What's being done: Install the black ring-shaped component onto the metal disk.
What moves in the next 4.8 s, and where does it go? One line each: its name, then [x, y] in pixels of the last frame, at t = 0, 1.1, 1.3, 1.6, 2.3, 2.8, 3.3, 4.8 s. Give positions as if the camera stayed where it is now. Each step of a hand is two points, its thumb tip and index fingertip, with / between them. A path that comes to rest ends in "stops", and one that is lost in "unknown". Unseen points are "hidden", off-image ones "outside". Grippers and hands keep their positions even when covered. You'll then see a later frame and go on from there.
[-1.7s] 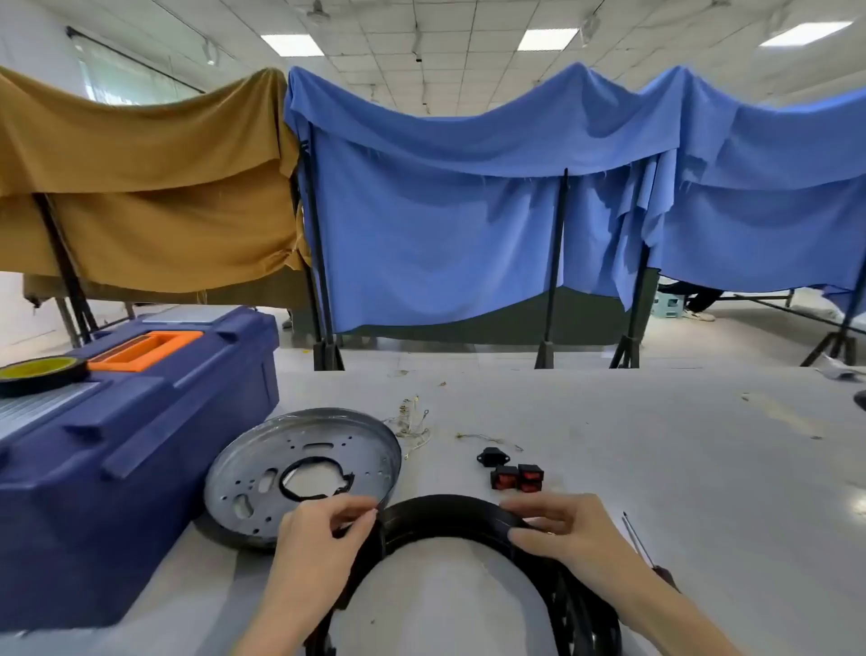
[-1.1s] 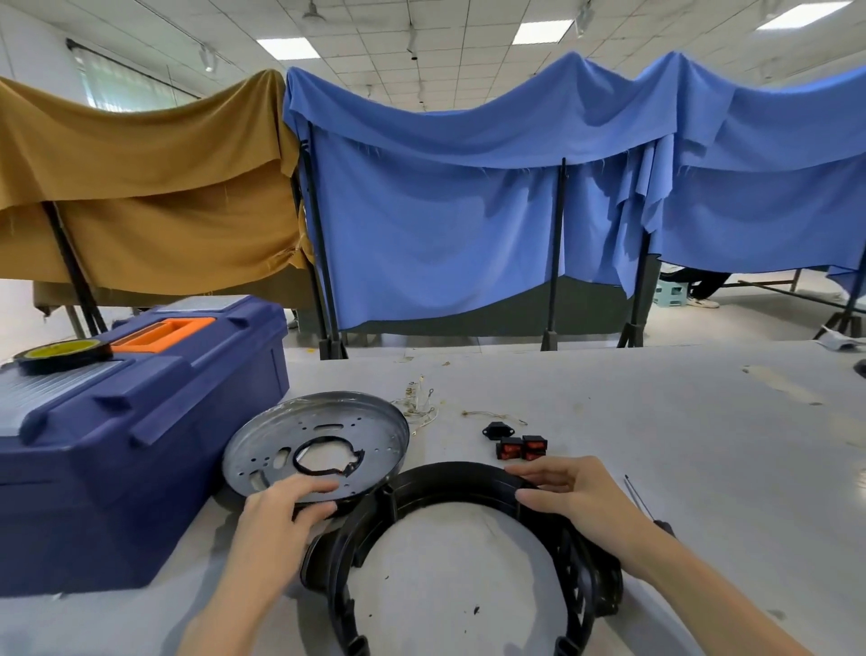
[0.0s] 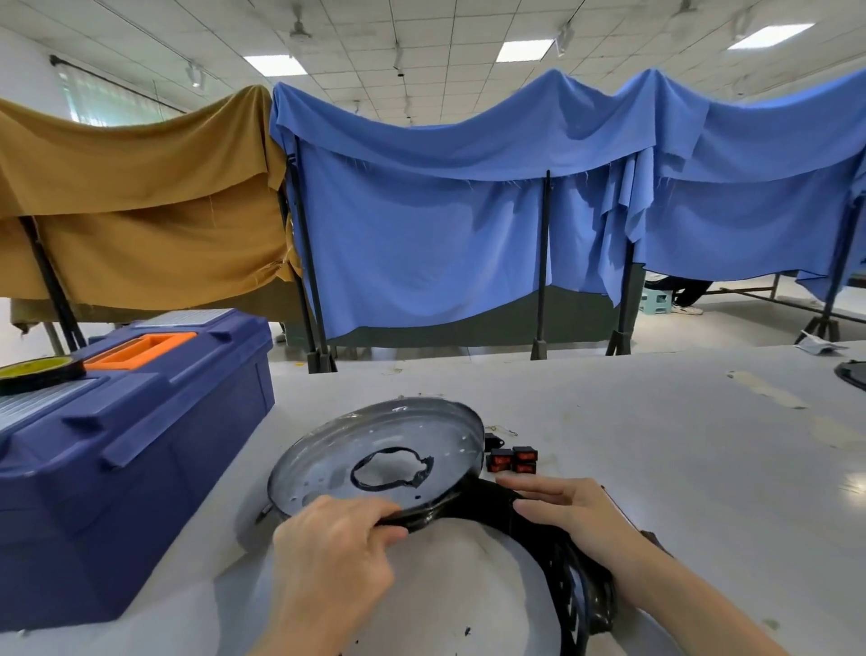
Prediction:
black plastic ring: [474, 568] [462, 563] [452, 561] [452, 563] [455, 560] [459, 565] [461, 567] [445, 565]
perforated metal disk: [379, 463] [409, 498] [433, 510] [447, 519] [446, 522] [444, 526] [436, 527] [432, 546]
left hand: [392, 540]/[401, 528] [471, 629]/[472, 604] [511, 626]/[502, 626] [532, 591]/[516, 624] [552, 632]/[514, 640] outside/[495, 651] [534, 633]/[551, 615] [564, 603]/[559, 539]
right hand: [513, 508]/[494, 481] [542, 497]/[532, 488] [545, 486]/[528, 485] [555, 459]/[569, 516] [549, 497]/[526, 485] [549, 498]/[526, 485] [544, 495]/[524, 468] [548, 487]/[539, 473]

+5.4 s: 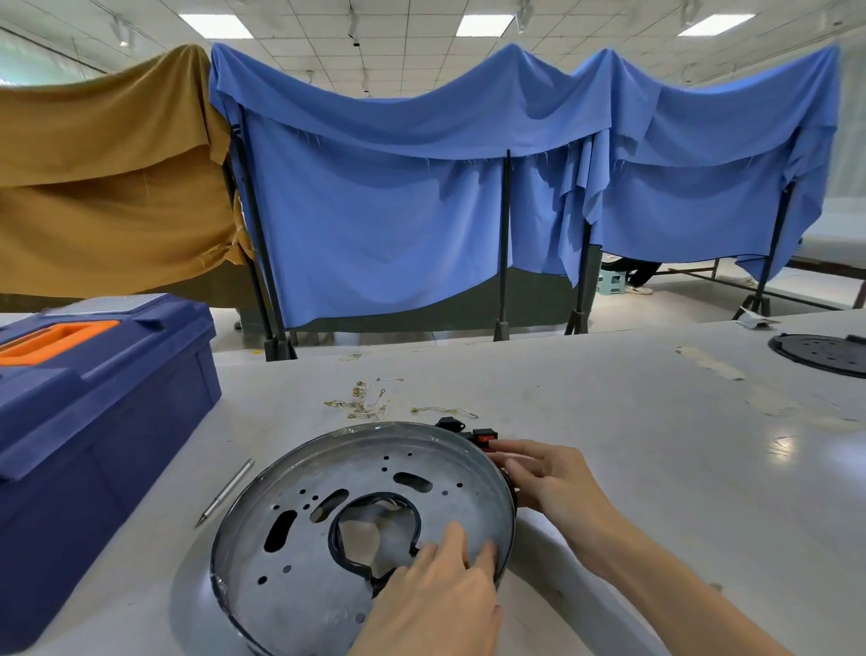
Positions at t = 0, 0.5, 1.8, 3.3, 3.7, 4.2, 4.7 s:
black plastic ring: [379, 555] [354, 543] stops
perforated metal disk: [365, 538] [344, 524] stops
silver screw: hidden hidden [495, 446] [468, 513] [466, 519] hidden hidden
left hand: [497, 585]/[496, 517] [488, 559]/[491, 497] [482, 604]/[444, 557] [484, 587]/[441, 557] [485, 587]/[440, 558] [510, 596]/[477, 497] [505, 597]/[474, 504]
right hand: [507, 464]/[487, 450] [558, 465]/[545, 462] [486, 425]/[479, 424] [451, 494]/[451, 494] [446, 505]/[455, 511] [489, 430]/[468, 433] [491, 461]/[472, 473]

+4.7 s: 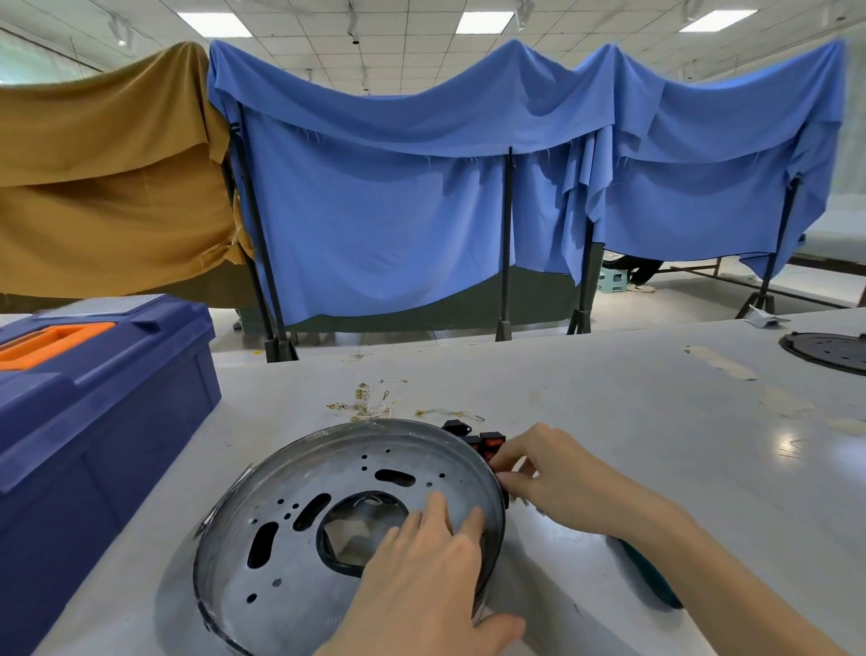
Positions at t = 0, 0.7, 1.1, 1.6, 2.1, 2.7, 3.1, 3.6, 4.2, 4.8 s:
perforated metal disk: [349, 537] [333, 526] [322, 515] [347, 521] [356, 527] stops
left hand: [519, 613]/[484, 513] [478, 548]/[456, 552] [468, 516]/[429, 544] [485, 545]/[449, 561] [483, 576]/[464, 573] [503, 597]/[480, 560] [498, 577]/[469, 559] [496, 572]/[470, 541] [491, 606]/[469, 522] [463, 586]/[477, 529]
right hand: [501, 467]/[482, 480] [500, 472]/[495, 489] [500, 470]/[497, 489] [503, 468]/[502, 491] [515, 470]/[514, 491] [479, 465]/[484, 458] [483, 463]/[498, 484] [576, 492]/[567, 485] [557, 489]/[562, 489] [499, 495]/[499, 503]

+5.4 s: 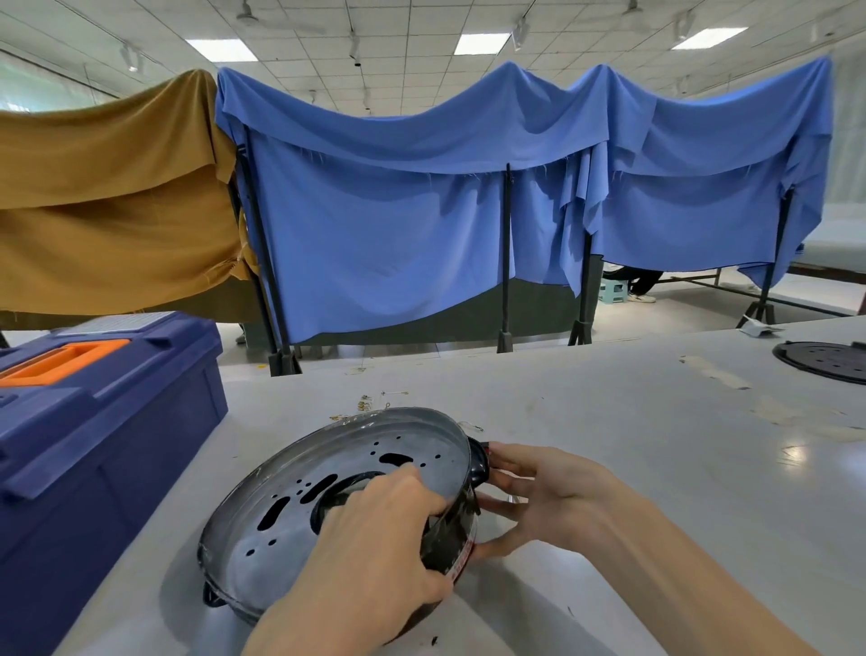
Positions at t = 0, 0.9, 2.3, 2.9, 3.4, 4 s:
black plastic ring: [349, 534] [346, 532] [333, 466] [335, 467] [338, 469] [345, 476]
perforated metal disk: [338, 514] [338, 510] [313, 417] [315, 418] [318, 421] [326, 428]
left hand: [469, 565]/[439, 543] [428, 551]/[444, 480] [366, 437]/[383, 391] [373, 437]/[390, 389] [380, 446]/[393, 391] [400, 456]/[406, 387]
right hand: [473, 463]/[475, 466] [476, 453]/[479, 461] [437, 420]/[444, 415] [421, 417]/[431, 417] [431, 420]/[436, 415] [446, 419]/[448, 376]

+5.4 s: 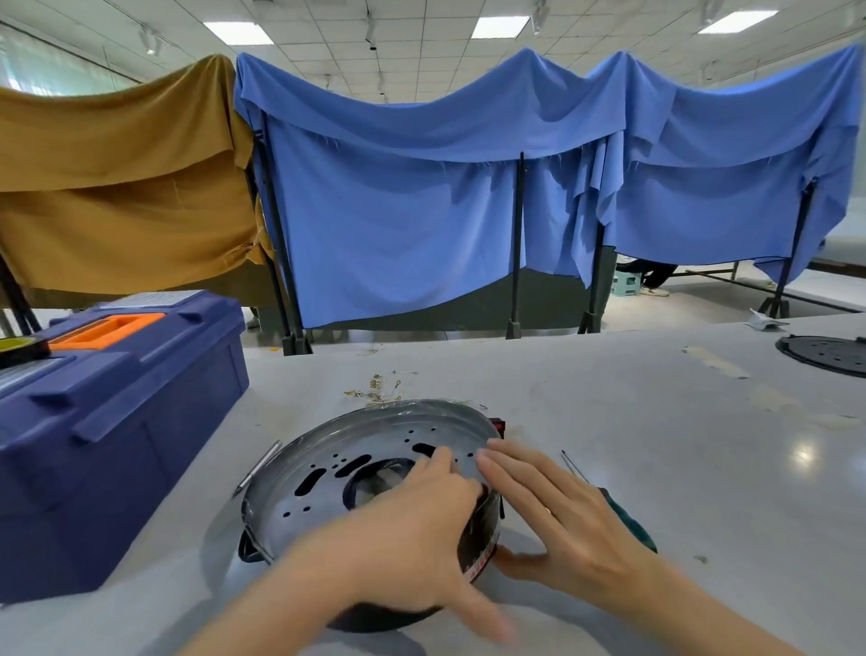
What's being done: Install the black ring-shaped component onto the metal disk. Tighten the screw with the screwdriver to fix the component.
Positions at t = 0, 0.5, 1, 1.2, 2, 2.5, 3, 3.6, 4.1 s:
black plastic ring: [374, 534] [376, 549] [385, 556] stops
perforated metal disk: [372, 494] [375, 502] [383, 513] stops
green-handled screwdriver: [610, 503] [610, 503] [610, 503] [610, 503] [603, 503] [588, 432] [509, 364] [524, 428] [520, 439]
left hand: [516, 617]/[478, 524] [472, 562]/[477, 519] [485, 574]/[480, 530] [485, 571]/[483, 525] [484, 579]/[480, 532] [491, 579]/[483, 529] stops
right hand: [479, 526]/[482, 450] [479, 550]/[484, 492] [485, 544]/[500, 506] [496, 530]/[501, 512] [572, 493]/[604, 482] [581, 427]/[586, 422] [511, 366]/[520, 359] [504, 393]/[524, 394] [498, 403]/[517, 404]

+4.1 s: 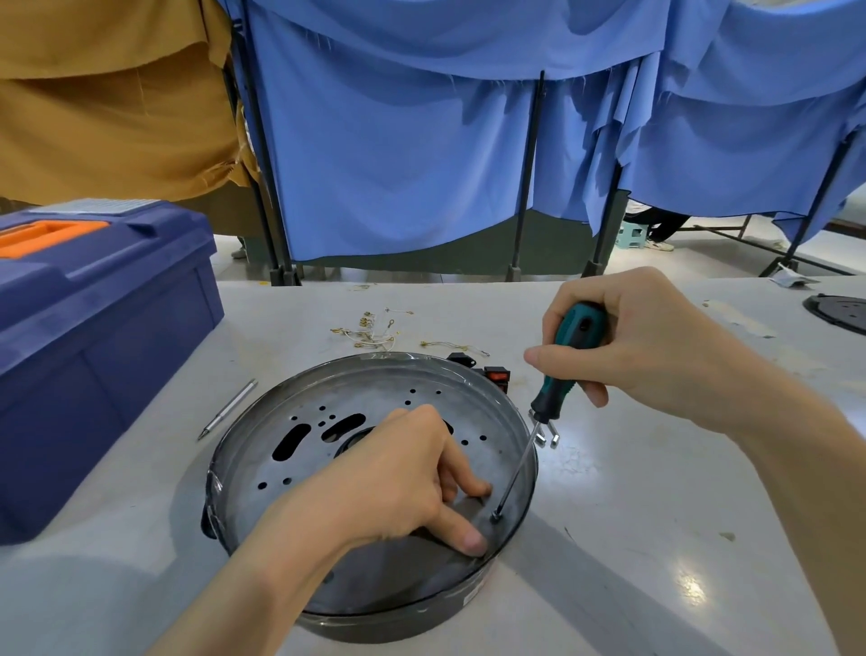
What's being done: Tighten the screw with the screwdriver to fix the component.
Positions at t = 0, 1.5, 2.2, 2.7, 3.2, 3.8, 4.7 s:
green-handled screwdriver: [551, 396] [514, 403] [526, 416] [525, 419] [520, 422] [513, 429] [499, 433]
silver screw: [495, 518] [496, 521] [502, 530] [500, 528] [494, 535] [492, 548] [491, 553]
left hand: [497, 556]/[495, 493] [527, 429]/[536, 422] [548, 449]/[542, 404] [537, 456]/[557, 441] [516, 456]/[550, 449] [527, 476]/[520, 439] [500, 463]/[511, 446]
right hand: [521, 350]/[546, 352] [494, 357]/[476, 320] [479, 375]/[545, 348] [463, 382]/[551, 380] [470, 384]/[511, 360] [460, 393]/[503, 369] [444, 393]/[448, 355]

